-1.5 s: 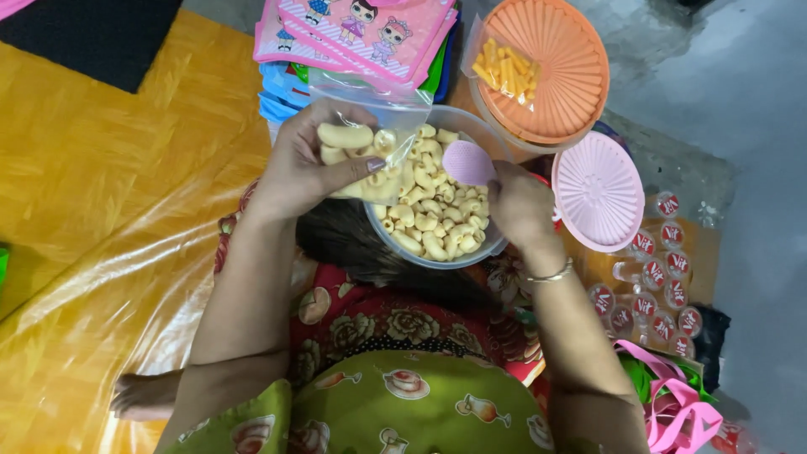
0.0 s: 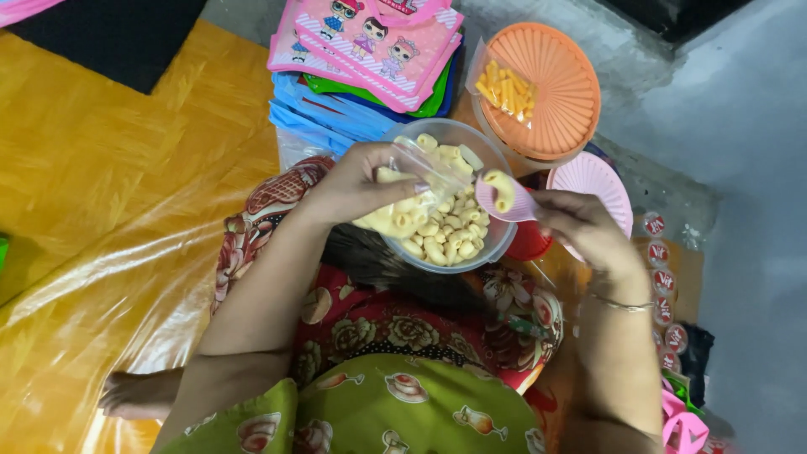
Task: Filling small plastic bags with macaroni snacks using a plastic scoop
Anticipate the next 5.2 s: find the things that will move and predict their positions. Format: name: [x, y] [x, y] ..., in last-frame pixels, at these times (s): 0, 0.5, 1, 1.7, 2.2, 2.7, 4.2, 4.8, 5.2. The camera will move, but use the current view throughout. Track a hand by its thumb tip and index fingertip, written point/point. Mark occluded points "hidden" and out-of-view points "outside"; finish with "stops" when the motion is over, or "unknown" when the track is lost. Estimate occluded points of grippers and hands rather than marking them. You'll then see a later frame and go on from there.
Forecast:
pink plastic scoop: [512, 199] [525, 206] [517, 205] [498, 224] [489, 217] [497, 204] [473, 217] [483, 218] [495, 231]
small clear bag of pale macaroni snacks: [406, 195] [431, 245] [420, 246] [415, 255] [427, 243] [443, 227] [442, 253] [443, 246] [441, 241]
left hand: [425, 189]/[428, 173] [452, 240]/[460, 226] [441, 252]/[453, 242] [450, 255]/[450, 246] [459, 230]/[467, 226] [468, 202]/[472, 211] [472, 235]/[482, 198] [468, 227]/[477, 184] [467, 244]/[477, 210]
right hand: [538, 212]/[527, 195] [559, 217]/[540, 192] [552, 215]/[534, 191] [519, 229]/[503, 209] [503, 231]/[493, 205] [525, 228]/[524, 210] [468, 221]/[483, 224] [481, 217]/[488, 218] [476, 226]/[484, 223]

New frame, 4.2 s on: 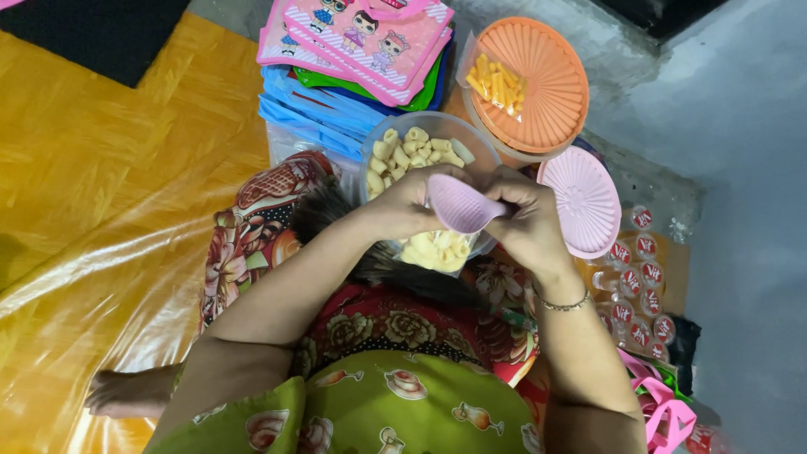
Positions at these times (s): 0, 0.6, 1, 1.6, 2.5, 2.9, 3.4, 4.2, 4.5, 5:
pink plastic scoop: [467, 206] [476, 206] [489, 218] [484, 226] [468, 210] [474, 170] [458, 170] [453, 190] [468, 176] [455, 197]
small clear bag of pale macaroni snacks: [436, 242] [437, 235] [435, 229] [427, 233] [425, 213] [396, 190] stops
left hand: [466, 224]/[476, 188] [462, 216]/[470, 174] [461, 232]/[471, 198] [462, 217]/[468, 198] [444, 201]/[451, 180] [419, 185]/[420, 157] [423, 181]/[421, 156] [421, 176]/[417, 151] [421, 177]/[417, 150] [425, 181]/[424, 155]
right hand: [461, 210]/[476, 212] [474, 206]/[481, 207] [470, 213]/[478, 211] [470, 221]/[481, 212] [459, 212]/[476, 201] [483, 188]/[492, 177] [477, 177]/[478, 171] [464, 185]/[460, 180] [488, 181]/[484, 175] [463, 190]/[457, 184]

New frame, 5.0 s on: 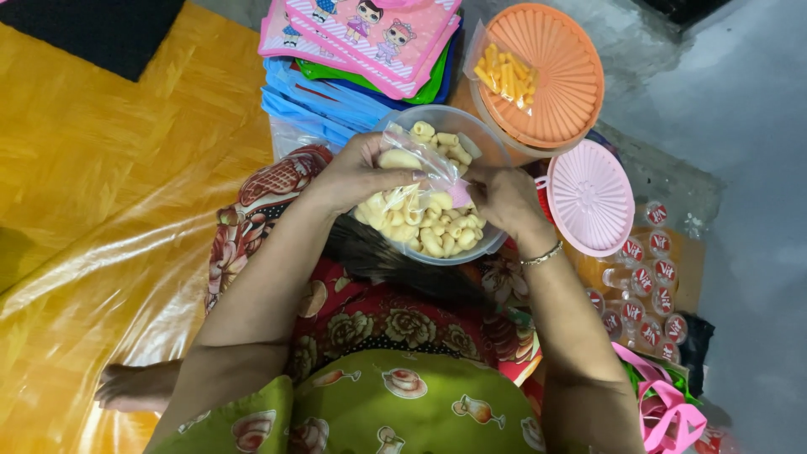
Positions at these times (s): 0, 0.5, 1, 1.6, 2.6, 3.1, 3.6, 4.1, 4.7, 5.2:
pink plastic scoop: [460, 194] [460, 181] [508, 153] [490, 168] [471, 174] [467, 176] [484, 168] [477, 157] [496, 158] [491, 174]
small clear bag of pale macaroni snacks: [400, 187] [397, 189] [411, 202] [421, 209] [423, 220] [425, 221] [423, 216] [418, 213] [426, 212] [428, 220]
left hand: [429, 182]/[427, 155] [424, 186]/[426, 161] [443, 203]/[443, 173] [448, 208]/[452, 186] [458, 186]/[461, 181] [461, 192]/[454, 189] [457, 189]/[456, 179] [455, 207]/[452, 174] [448, 219]/[454, 170] [460, 220]/[459, 186]
right hand: [469, 188]/[463, 181] [451, 194]/[469, 174] [492, 165]/[512, 165] [481, 181]/[502, 178] [462, 201]/[490, 191] [448, 227]/[474, 183] [473, 204]/[492, 171] [485, 179]/[488, 156] [499, 172]/[508, 162] [484, 188]/[520, 176]

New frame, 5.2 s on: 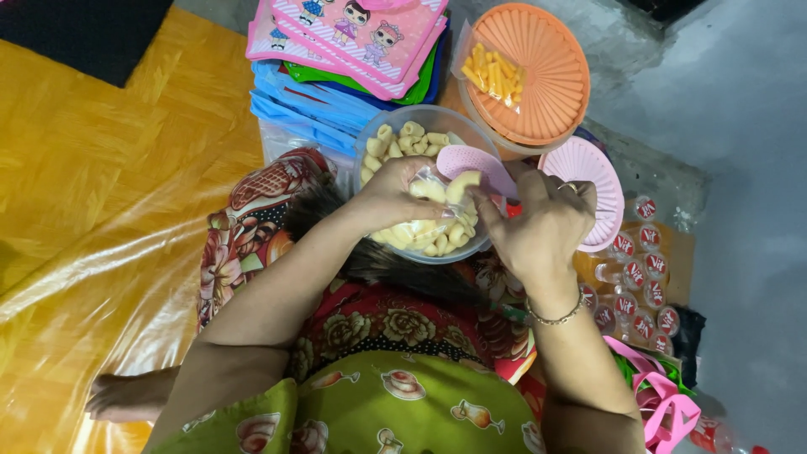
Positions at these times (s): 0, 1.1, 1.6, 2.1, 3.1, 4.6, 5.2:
pink plastic scoop: [480, 169] [490, 174] [503, 204] [464, 222] [475, 221] [478, 210] [547, 179]
small clear bag of pale macaroni snacks: [420, 217] [424, 217] [436, 228] [426, 238] [423, 225] [444, 243] [451, 216]
left hand: [452, 217]/[450, 182] [459, 204]/[461, 184] [460, 235]/[466, 218] [455, 234]/[466, 219] [446, 171]/[461, 163] [467, 233]/[473, 198] [455, 190]/[469, 175]
right hand: [475, 183]/[509, 170] [503, 195]/[515, 183] [466, 223]/[474, 214] [461, 223]/[458, 203] [456, 210]/[459, 201] [485, 208]/[482, 209] [493, 201]/[506, 173]

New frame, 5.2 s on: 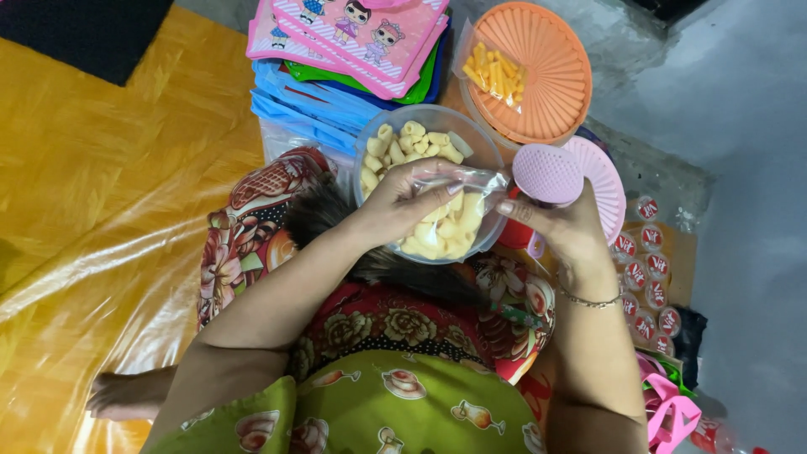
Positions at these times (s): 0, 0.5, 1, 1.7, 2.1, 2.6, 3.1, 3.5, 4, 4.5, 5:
pink plastic scoop: [546, 180] [557, 191] [544, 202] [501, 199] [491, 208] [508, 193] [497, 207] [485, 207] [490, 188] [482, 180] [484, 190]
small clear bag of pale macaroni snacks: [450, 217] [459, 221] [456, 226] [449, 241] [446, 242] [442, 228] [441, 237] [445, 236] [447, 243] [448, 244] [443, 234]
left hand: [454, 191]/[468, 176] [465, 205]/[475, 186] [460, 200]/[468, 197] [457, 206]/[464, 206] [461, 211]/[468, 210] [452, 198]/[457, 194] [458, 206]/[463, 201] [458, 204]/[456, 208] [453, 233]/[444, 218] [456, 235]/[445, 216] [452, 200]/[456, 199]
right hand: [491, 202]/[505, 173] [507, 196]/[514, 195] [496, 205]/[502, 198] [473, 208]/[474, 201] [470, 217]/[480, 217] [470, 225]/[478, 202] [468, 219]/[468, 206] [454, 217]/[455, 205] [453, 203]/[458, 182] [452, 194]/[452, 182] [458, 211]/[457, 192]

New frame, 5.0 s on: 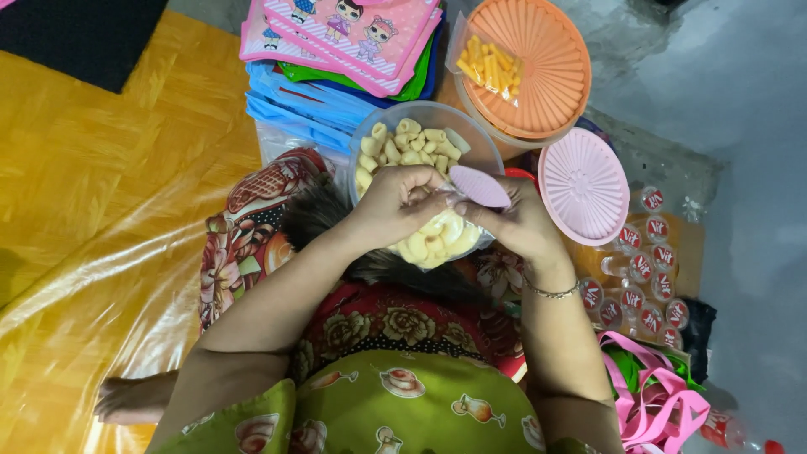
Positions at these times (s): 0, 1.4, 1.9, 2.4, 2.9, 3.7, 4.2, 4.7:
pink plastic scoop: [480, 188] [480, 200] [514, 180] [516, 182] [511, 177] [552, 185] [579, 164] [592, 86]
small clear bag of pale macaroni snacks: [440, 233] [428, 237] [440, 231] [444, 226] [453, 220] [475, 171] [492, 163] [528, 87]
left hand: [448, 199]/[452, 197] [458, 203]/[454, 196] [457, 186]/[449, 191] [464, 194]/[460, 190] [463, 186]/[455, 185] [459, 122]/[443, 123] [467, 131]/[459, 135] [498, 72]/[496, 19]
right hand: [454, 210]/[453, 190] [461, 224]/[465, 213] [448, 183]/[476, 186] [474, 210]/[482, 188] [469, 193]/[482, 166] [505, 188]/[510, 199] [544, 157]/[539, 181] [565, 101]/[558, 114]

